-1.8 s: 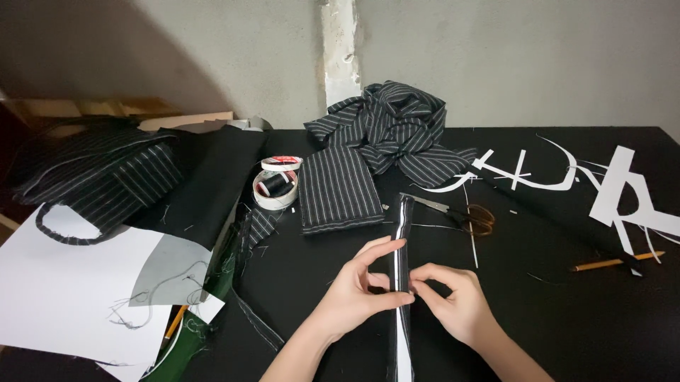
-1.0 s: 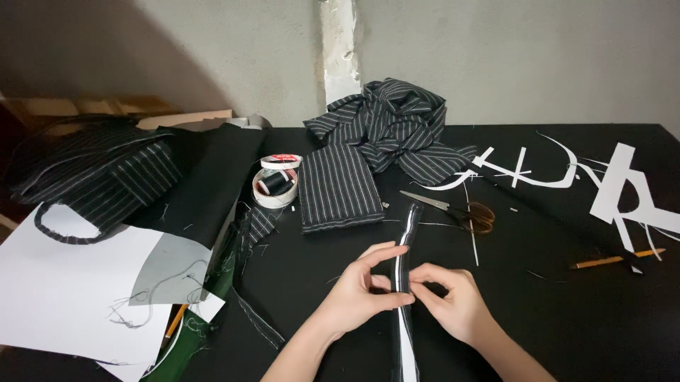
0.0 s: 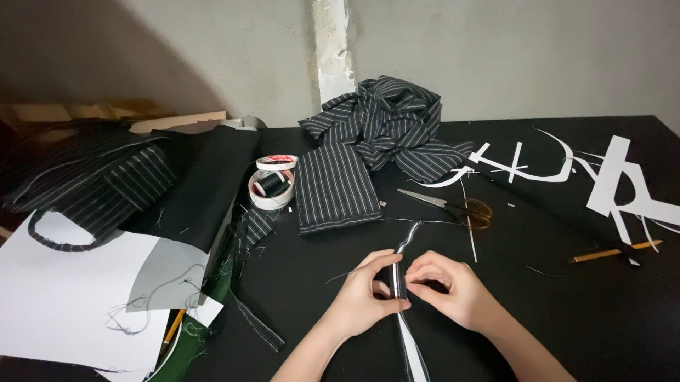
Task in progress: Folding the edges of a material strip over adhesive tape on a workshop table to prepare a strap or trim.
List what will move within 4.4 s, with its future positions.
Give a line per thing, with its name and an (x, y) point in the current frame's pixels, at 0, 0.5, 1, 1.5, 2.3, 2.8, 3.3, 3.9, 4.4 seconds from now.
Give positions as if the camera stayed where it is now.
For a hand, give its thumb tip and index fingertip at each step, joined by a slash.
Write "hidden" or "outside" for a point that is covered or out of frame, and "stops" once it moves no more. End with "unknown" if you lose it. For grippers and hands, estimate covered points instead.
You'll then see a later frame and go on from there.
pinstriped fabric strip with white backing: (399, 292) (400, 290) (400, 294) (414, 292) (420, 296) (404, 285) (397, 283) stops
left hand: (409, 307)/(402, 258) (408, 304)/(404, 255) (408, 306)/(404, 258) (422, 312)/(424, 258) (428, 315)/(435, 278) (413, 293)/(412, 250) (401, 273)/(393, 234) (400, 276)/(393, 233) (396, 268)/(387, 227)
right hand: (411, 290)/(409, 278) (407, 288)/(412, 278) (407, 291)/(409, 282) (425, 264)/(424, 254) (429, 261)/(426, 268) (425, 287)/(419, 287) (397, 296)/(408, 301) (396, 297)/(405, 309) (400, 294)/(414, 311)

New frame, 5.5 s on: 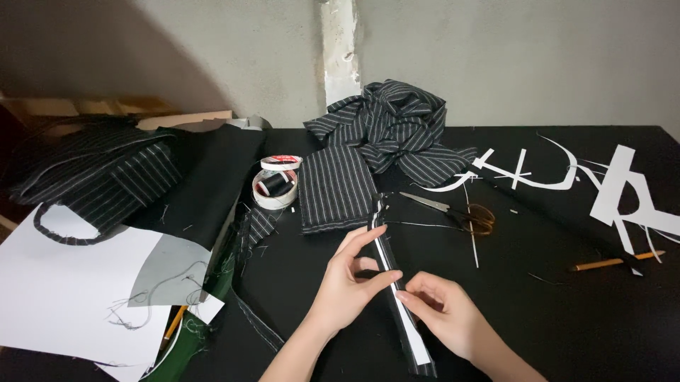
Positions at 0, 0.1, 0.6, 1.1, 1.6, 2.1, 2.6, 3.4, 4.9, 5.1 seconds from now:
pinstriped fabric strip with white backing: (396, 286) (396, 286) (394, 284) (392, 285) (394, 285) (410, 295) (413, 296) (402, 293) (396, 282) (398, 286)
sewing needle with black thread: hidden hidden hidden hidden hidden (412, 271) (413, 274) hidden hidden (450, 256)
left hand: (398, 275)/(389, 229) (397, 275)/(388, 230) (394, 272)/(382, 227) (393, 273)/(384, 227) (397, 277)/(388, 230) (418, 308)/(418, 256) (421, 315)/(421, 260) (409, 305)/(408, 253) (403, 287)/(396, 235) (407, 294)/(402, 241)
right hand: (399, 295)/(406, 309) (399, 295)/(406, 309) (396, 297)/(403, 310) (396, 296)/(410, 314) (401, 295)/(410, 307) (418, 278)/(416, 262) (423, 275)/(423, 279) unknown

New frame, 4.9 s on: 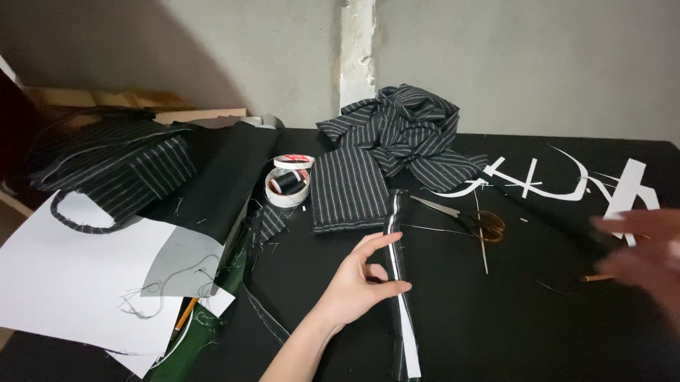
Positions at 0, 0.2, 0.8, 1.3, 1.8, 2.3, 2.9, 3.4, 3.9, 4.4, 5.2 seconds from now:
pinstriped fabric strip with white backing: (401, 282) (402, 286) (405, 291) (407, 292) (405, 293) (406, 292) (410, 290) (413, 299) (413, 298) (401, 287) (398, 283)
sewing needle with black thread: hidden (456, 258) (417, 267) (414, 266) (410, 268) (406, 271) hidden hidden (424, 278) hidden hidden
left hand: (408, 287)/(403, 236) (411, 294)/(408, 242) (414, 304)/(416, 253) (416, 305)/(415, 254) (416, 304)/(420, 262) (415, 302)/(416, 253) (416, 309)/(421, 248) (419, 324)/(433, 264) (420, 324)/(430, 260) (408, 313)/(416, 245) (406, 305)/(412, 239)
right hand: (606, 259)/(603, 221) (476, 267)/(470, 263) (433, 267)/(429, 269) (440, 278)/(425, 267) (430, 276)/(420, 279) (419, 272)/(415, 275) (444, 257)/(431, 254) (425, 294)/(422, 283) (430, 277)/(426, 282) (508, 248)/(504, 247) (501, 248)/(494, 235)

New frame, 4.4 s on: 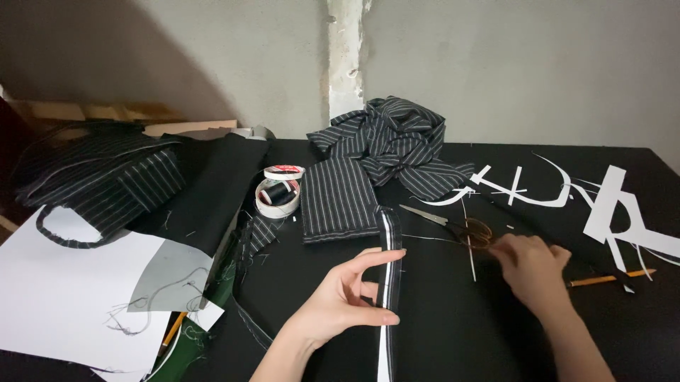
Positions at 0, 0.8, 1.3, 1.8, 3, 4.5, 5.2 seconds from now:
pinstriped fabric strip with white backing: (389, 297) (386, 293) (397, 298) (398, 300) (400, 310) (399, 306) (393, 303)
left hand: (397, 323)/(404, 254) (395, 315)/(400, 248) (404, 317)/(407, 257) (407, 319)/(410, 260) (407, 324)/(412, 277) (408, 323)/(410, 272) (400, 313)/(398, 261)
right hand: (496, 255)/(493, 254) (488, 255)/(482, 243) (408, 293)/(403, 290) (407, 294)/(398, 295) (399, 307)/(388, 302) (498, 257)/(490, 263) (509, 251)/(494, 237)

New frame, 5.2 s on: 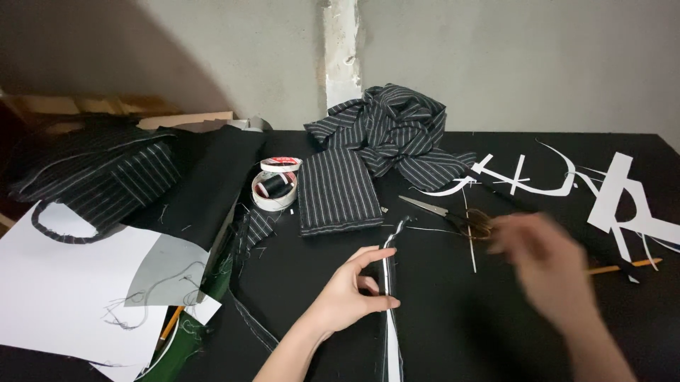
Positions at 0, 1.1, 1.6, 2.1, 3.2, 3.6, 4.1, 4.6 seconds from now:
pinstriped fabric strip with white backing: (390, 295) (396, 300) (394, 299) (396, 298) (400, 306) (394, 300) (391, 300) (387, 291)
left hand: (397, 305)/(396, 253) (402, 314)/(407, 264) (397, 304)/(405, 258) (402, 310)/(408, 259) (407, 325)/(416, 264) (403, 324)/(411, 254) (398, 326)/(409, 257) (395, 312)/(401, 245)
right hand: (510, 241)/(494, 227) (419, 303)/(413, 294) (396, 291)/(398, 282) (401, 286)/(396, 286) (412, 285)/(413, 296) (451, 257)/(449, 252) (517, 239)/(509, 234) (484, 239)/(485, 224)

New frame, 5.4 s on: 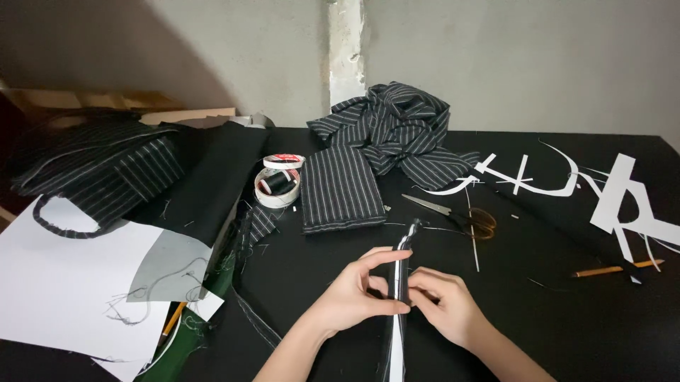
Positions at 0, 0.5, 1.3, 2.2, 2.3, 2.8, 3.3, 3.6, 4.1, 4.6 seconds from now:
sewing needle with black thread: hidden hidden hidden hidden (407, 281) (415, 273) (422, 265) (426, 260) (407, 281) (406, 282)
left hand: (407, 313)/(413, 256) (407, 313)/(414, 258) (407, 313)/(414, 267) (409, 315)/(414, 266) (406, 313)/(412, 266) (398, 300)/(400, 249) (392, 292)/(391, 239) (396, 294)/(395, 242) (402, 305)/(406, 251) (404, 307)/(407, 254)
right hand: (405, 291)/(399, 297) (405, 292)/(400, 300) (401, 301)/(395, 301) (407, 291)/(404, 291) (415, 284)/(413, 285) (626, 209)/(627, 225) (575, 216)/(565, 227) (443, 269)/(435, 270) (421, 280)/(419, 279) (419, 281)/(415, 284)

